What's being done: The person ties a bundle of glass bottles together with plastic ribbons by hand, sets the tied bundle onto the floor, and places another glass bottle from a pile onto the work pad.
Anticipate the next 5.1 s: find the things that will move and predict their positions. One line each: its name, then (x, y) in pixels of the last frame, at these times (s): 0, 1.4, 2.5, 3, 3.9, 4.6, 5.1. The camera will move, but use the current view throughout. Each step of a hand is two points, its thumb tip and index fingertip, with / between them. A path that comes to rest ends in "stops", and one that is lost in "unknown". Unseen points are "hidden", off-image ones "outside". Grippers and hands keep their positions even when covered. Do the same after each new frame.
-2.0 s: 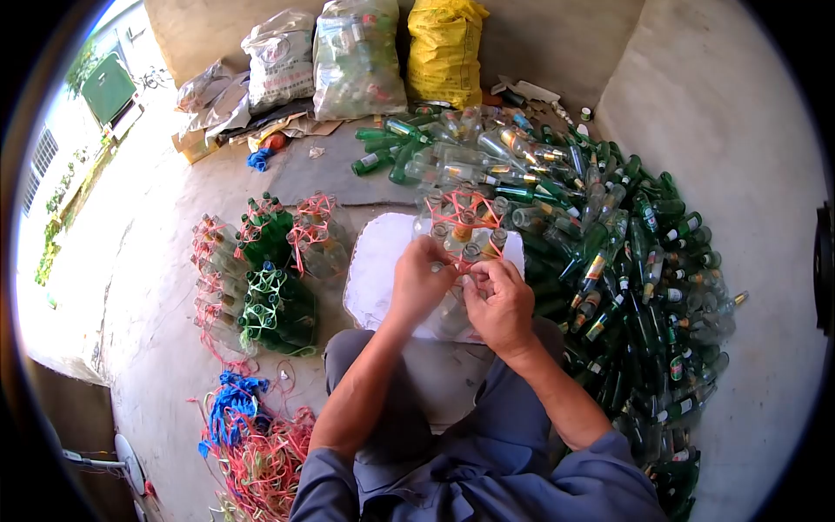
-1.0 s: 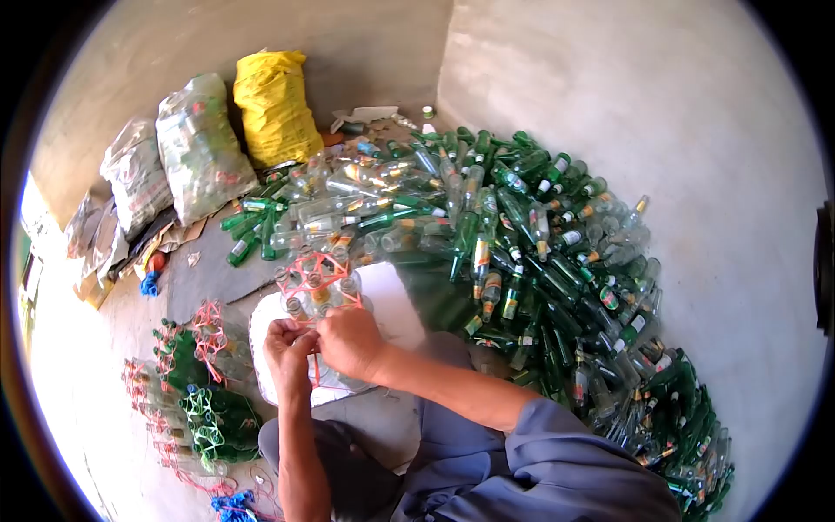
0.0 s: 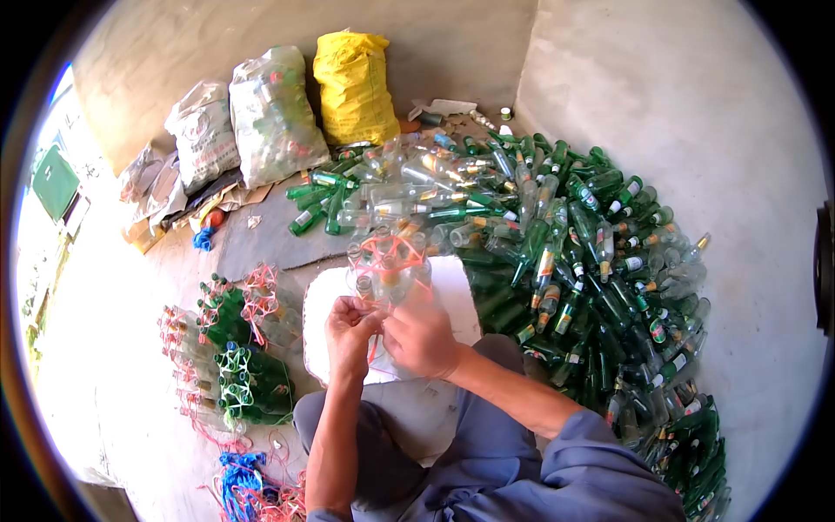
bundle of clear glass bottles tied with red ribbon: (390, 278) (389, 292) (377, 317) (384, 309) (391, 308) (384, 301) (392, 302)
left hand: (379, 313)/(365, 307) (377, 312)/(365, 306) (379, 308)/(369, 304) (380, 306)/(369, 303) (372, 303)/(360, 295) (378, 304)/(366, 295) (382, 302)/(378, 296)
right hand: (389, 333)/(394, 330) (379, 385)/(383, 387) (423, 347)/(422, 347) (428, 322)/(432, 306) (422, 334)/(422, 318) stops

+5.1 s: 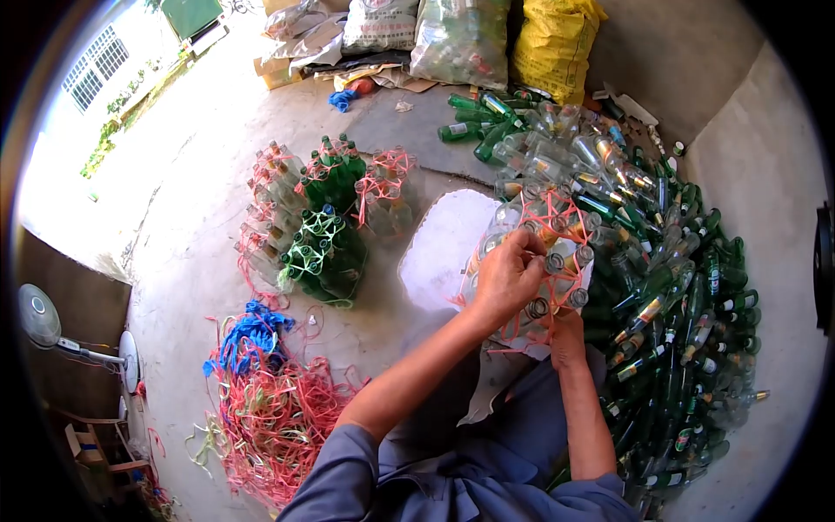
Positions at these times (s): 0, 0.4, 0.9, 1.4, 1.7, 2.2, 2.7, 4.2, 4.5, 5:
bundle of clear glass bottles tied with red ribbon: (536, 265) (542, 261) (541, 263) (538, 263) (530, 262) (527, 259) (530, 256) (455, 269) (382, 304) (339, 345)
left hand: (537, 262)/(536, 253) (531, 257)/(520, 236) (530, 259)/(532, 217) (549, 251)/(547, 246) (551, 251)/(542, 248) (541, 237)/(534, 238) (524, 233)/(525, 214) (441, 270)/(440, 259) (358, 316)/(354, 304) (324, 351)/(320, 341)
right hand: (543, 308)/(542, 299) (542, 310)/(544, 296) (543, 315)/(544, 301) (540, 319)/(542, 292) (541, 304)/(541, 293) (530, 304)/(534, 291) (521, 296)/(528, 286) (467, 324)/(478, 305) (400, 365)/(419, 345) (366, 381)/(375, 379)

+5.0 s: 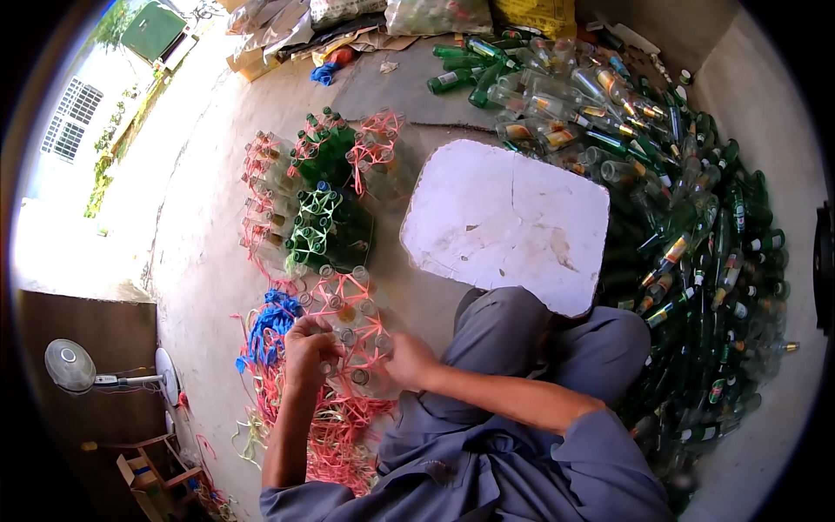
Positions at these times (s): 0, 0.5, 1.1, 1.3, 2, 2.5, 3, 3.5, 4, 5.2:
bundle of clear glass bottles tied with red ribbon: (347, 326) (377, 302) (358, 297) (356, 303) (357, 299) (357, 296) (363, 298) (373, 300) (372, 250) (381, 224)
left hand: (331, 335)/(325, 327) (365, 313)/(363, 305) (348, 309)/(348, 294) (329, 315)/(321, 309) (349, 329)/(370, 323) (350, 329)/(374, 317) (358, 335)/(382, 325) (368, 331)/(389, 323) (356, 290)/(365, 282) (417, 243)/(420, 248)
right hand: (380, 358)/(390, 354) (392, 336)/(401, 329) (372, 341)/(378, 338) (371, 335)/(375, 339) (362, 348)/(363, 343) (359, 347)/(366, 341) (366, 299)/(362, 273) (369, 310)/(373, 275) (376, 260)/(385, 231) (554, 316)/(550, 318)

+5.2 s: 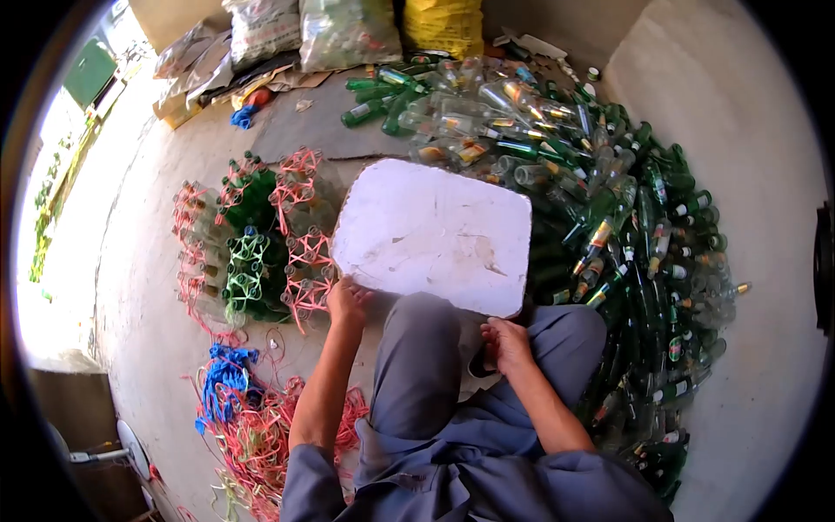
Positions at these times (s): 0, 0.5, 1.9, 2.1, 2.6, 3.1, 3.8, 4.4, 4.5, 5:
green glass bottle: hidden hidden hidden hidden hidden hidden hidden (520, 287) (521, 287) (554, 255)
left hand: (348, 274)/(351, 278) (336, 263)/(336, 264) (440, 281)/(447, 244) (425, 281)/(429, 232) (426, 284)/(430, 234) (427, 283)/(431, 233) (429, 283)/(431, 232) (431, 283)/(433, 232) (430, 283)/(432, 232) (481, 233)/(468, 211)
right hand: (492, 318)/(488, 321) (503, 294)/(491, 291) (565, 305)/(546, 307) (621, 282)/(607, 279) (542, 288)/(540, 297) (537, 270)/(531, 279) (535, 267)/(523, 272) (533, 282)/(530, 279) (518, 298)/(528, 286) (543, 296)/(543, 286)

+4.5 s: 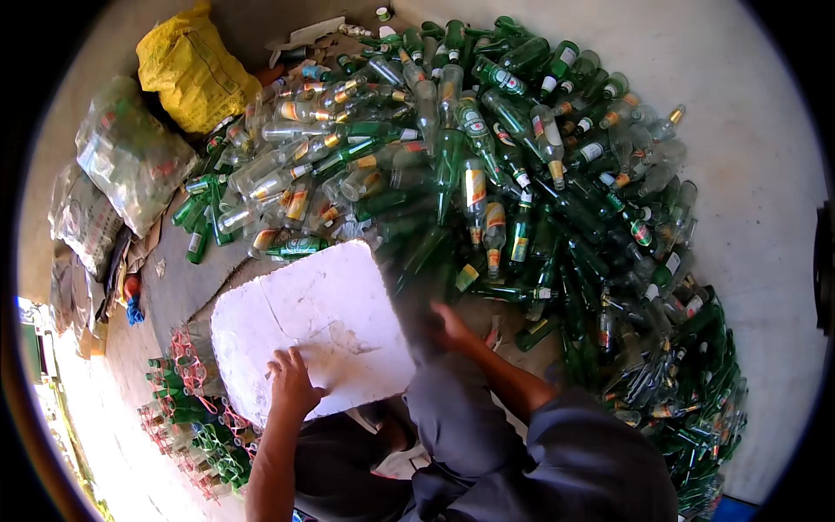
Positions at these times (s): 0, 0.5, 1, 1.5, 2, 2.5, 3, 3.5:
green glass bottle: (420, 313) (414, 281) (267, 358) (246, 336) (241, 323) (238, 323) (244, 329) (245, 331)
left hand: (323, 394)/(289, 350) (308, 346)/(288, 326) (203, 342)/(222, 345) (220, 322)/(225, 323) (224, 307)/(225, 309) (227, 312)/(225, 309) (229, 313)/(226, 311) (236, 314)/(222, 317)
right hand: (423, 328)/(428, 305) (428, 339)/(428, 316) (368, 320)/(359, 303) (424, 297)/(420, 303) (405, 275)/(406, 281) (402, 285)/(407, 288) (422, 285)/(421, 293) (441, 288)/(442, 296)

